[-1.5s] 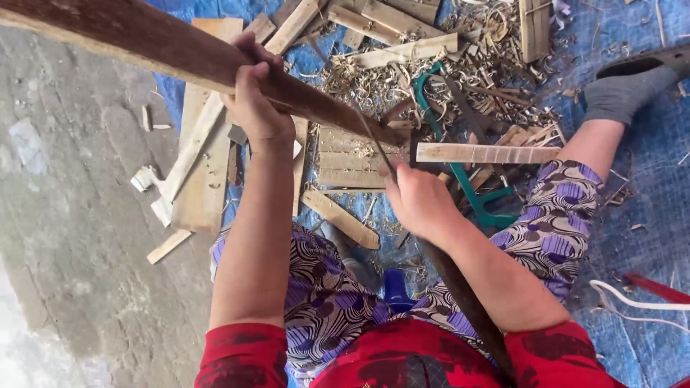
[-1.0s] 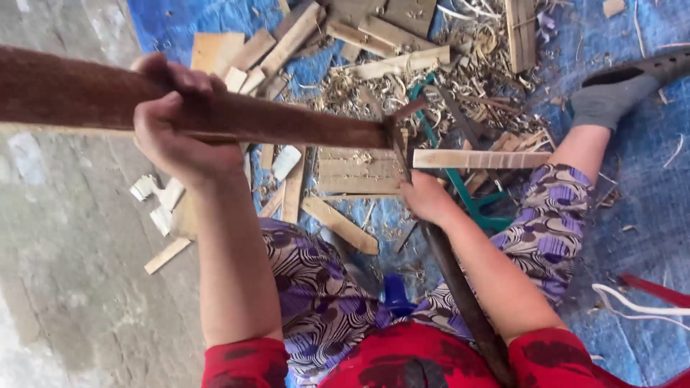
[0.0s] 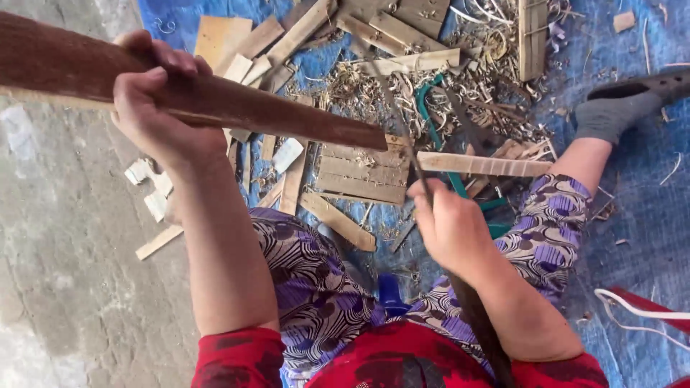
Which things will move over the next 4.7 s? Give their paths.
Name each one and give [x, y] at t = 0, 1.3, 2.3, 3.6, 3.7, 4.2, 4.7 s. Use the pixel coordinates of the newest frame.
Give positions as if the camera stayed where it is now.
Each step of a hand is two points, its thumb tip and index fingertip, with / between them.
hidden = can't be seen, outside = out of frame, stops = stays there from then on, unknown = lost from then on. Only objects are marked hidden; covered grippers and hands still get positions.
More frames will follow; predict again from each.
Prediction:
long brown wooden plank: [226, 105] [246, 107] [258, 121] [224, 113] [226, 108] [278, 106] [295, 104]
long-handled hooked machete: [442, 237] [415, 232] [382, 237] [415, 222] [409, 225] [410, 225] [434, 235]
left hand: [156, 79]/[144, 37] [191, 67]/[185, 60] [188, 82]/[185, 80] [159, 76]/[162, 79] [157, 69]/[170, 71] [261, 85]/[251, 37] [292, 77]/[284, 31]
right hand: [419, 200]/[418, 192] [400, 199]/[405, 205] [358, 204]/[363, 205] [396, 189]/[402, 194] [390, 192]/[396, 197] [386, 188]/[393, 193] [419, 219]/[429, 213]

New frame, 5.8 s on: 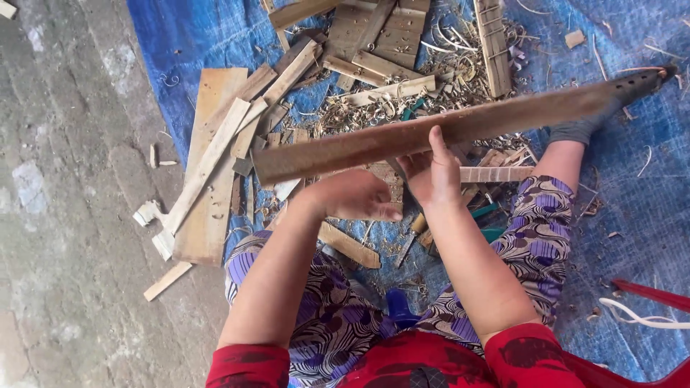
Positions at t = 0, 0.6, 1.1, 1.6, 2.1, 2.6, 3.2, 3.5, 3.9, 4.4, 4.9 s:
long brown wooden plank: [431, 134] [249, 123] [226, 116] [216, 127] [217, 127] [219, 129] [215, 138] [225, 136] [231, 138] [219, 133] [233, 134]
long-handled hooked machete: [423, 216] [423, 216] [426, 215] [359, 223] [384, 244] [372, 242] [389, 247] [386, 243] [402, 233] [406, 232] [389, 224]
left hand: [401, 216]/[381, 217] [232, 101]/[257, 93] [231, 96]/[235, 87] [195, 99]/[167, 85] [177, 102]/[136, 89] [197, 111]/[115, 109] [182, 114]/[96, 112] [200, 114]/[109, 117] [187, 123]/[105, 109] [176, 117]/[98, 109] [187, 93]/[97, 131]
right hand: [436, 122]/[428, 130] [376, 201]/[381, 187] [413, 200]/[403, 188] [338, 230]/[355, 227] [353, 232]/[353, 225] [351, 235]/[346, 230] [367, 233]/[361, 233] [360, 233]/[355, 233] [379, 211]/[379, 214] [383, 208]/[384, 211] [359, 196]/[361, 202]

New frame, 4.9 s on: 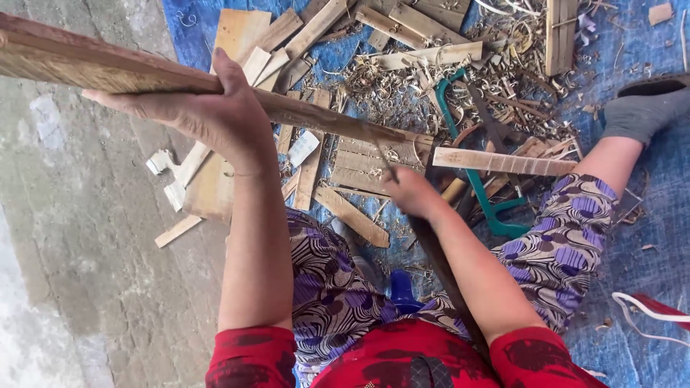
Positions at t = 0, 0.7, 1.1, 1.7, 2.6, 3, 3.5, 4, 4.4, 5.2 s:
long brown wooden plank: [259, 105] [260, 110] [256, 107] [250, 106] [254, 128] [249, 128] [253, 132] [254, 139] [263, 136] [261, 138]
long-handled hooked machete: [416, 219] [419, 221] [434, 219] [429, 223] [421, 248] [423, 223] [420, 225] [420, 227] [419, 240] [430, 224]
left hand: [209, 50]/[107, 91] [206, 61]/[108, 99] [208, 82]/[103, 89] [242, 90]/[201, 53] [201, 109]/[151, 46] [206, 120]/[159, 74] [217, 127]/[165, 81] [234, 134]/[188, 94] [229, 135]/[180, 90] [238, 147]/[197, 105]
right hand: [385, 182]/[386, 189] [392, 189]/[395, 194] [410, 185]/[417, 186] [409, 193]/[410, 200] [387, 214]/[380, 212] [402, 195]/[397, 198] [394, 193]/[394, 196] [395, 193]/[389, 196] [393, 214]/[387, 215] [407, 194]/[405, 196]

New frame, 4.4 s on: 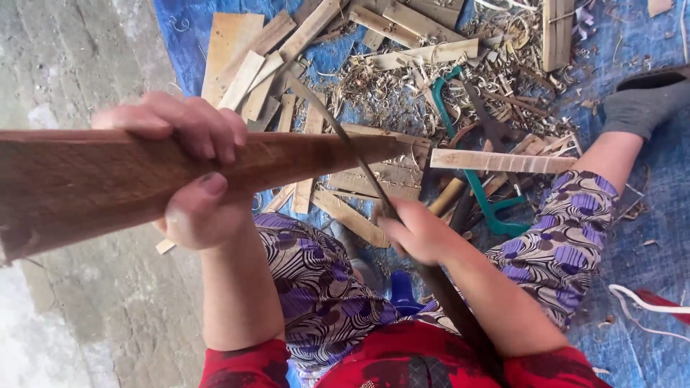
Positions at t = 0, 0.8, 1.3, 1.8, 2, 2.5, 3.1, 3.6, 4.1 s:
long brown wooden plank: [243, 164] [239, 168] [246, 154] [249, 165] [259, 169] [274, 174] [272, 165] [269, 159] [266, 154]
long-handled hooked machete: [415, 248] [427, 228] [417, 234] [435, 228] [431, 240] [426, 254] [427, 254] [423, 256] [424, 241]
left hand: [207, 163]/[147, 125] [215, 177]/[166, 141] [200, 169]/[156, 125] [221, 185]/[173, 144] [224, 205]/[190, 168] [224, 210]/[193, 185] [222, 180]/[185, 146] [217, 173]/[179, 137] [200, 166]/[157, 130]
right hand: [389, 221]/[382, 222] [404, 198]/[401, 200] [392, 204]/[387, 205] [414, 198]/[412, 200] [404, 215]/[395, 213] [397, 225]/[388, 224] [398, 231]/[392, 233] [393, 230]/[387, 231] [398, 214]/[389, 213]

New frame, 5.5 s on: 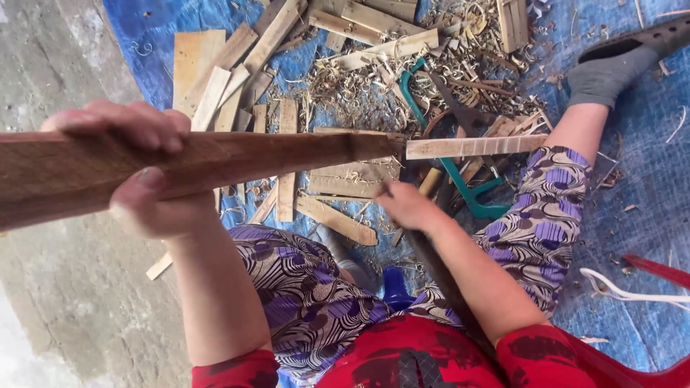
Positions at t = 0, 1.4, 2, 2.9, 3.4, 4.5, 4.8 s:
long brown wooden plank: [216, 160] [196, 132] [180, 129] [177, 129] [209, 137] stops
long-handled hooked machete: [412, 228] [412, 223] [387, 235] [398, 218] [420, 219] [404, 231] [400, 236]
left hand: [143, 160]/[89, 123] [144, 114]/[101, 94] [103, 104]/[70, 86] [98, 102]/[71, 91] [136, 90]/[55, 137] [159, 111]/[66, 128] [143, 105]/[64, 133]
right hand: [380, 201]/[377, 202] [383, 195]/[382, 193] [359, 216]/[355, 213] [369, 192]/[373, 199] [396, 193]/[397, 197] [379, 209]/[378, 201] [371, 212]/[367, 204]

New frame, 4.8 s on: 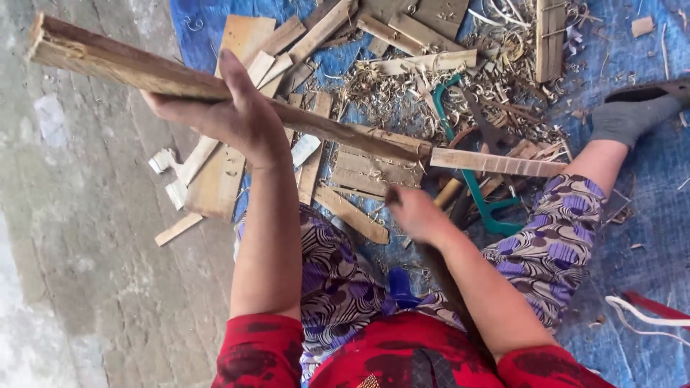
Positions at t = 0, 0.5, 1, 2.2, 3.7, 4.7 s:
long brown wooden plank: [270, 110] [262, 112] [261, 115] [241, 114] [237, 115] [233, 108]
long-handled hooked machete: [418, 237] [426, 230] [409, 247] [395, 233] [406, 230] [400, 234]
left hand: [221, 64]/[148, 75] [203, 60]/[129, 85] [198, 66]/[117, 81] [156, 84]/[74, 79] [148, 89]/[73, 83] [148, 79]/[75, 71]
right hand: [394, 210]/[390, 203] [403, 201]/[399, 202] [385, 223]/[384, 218] [370, 214]/[372, 214] [385, 204]/[383, 201] [378, 208]/[376, 201]

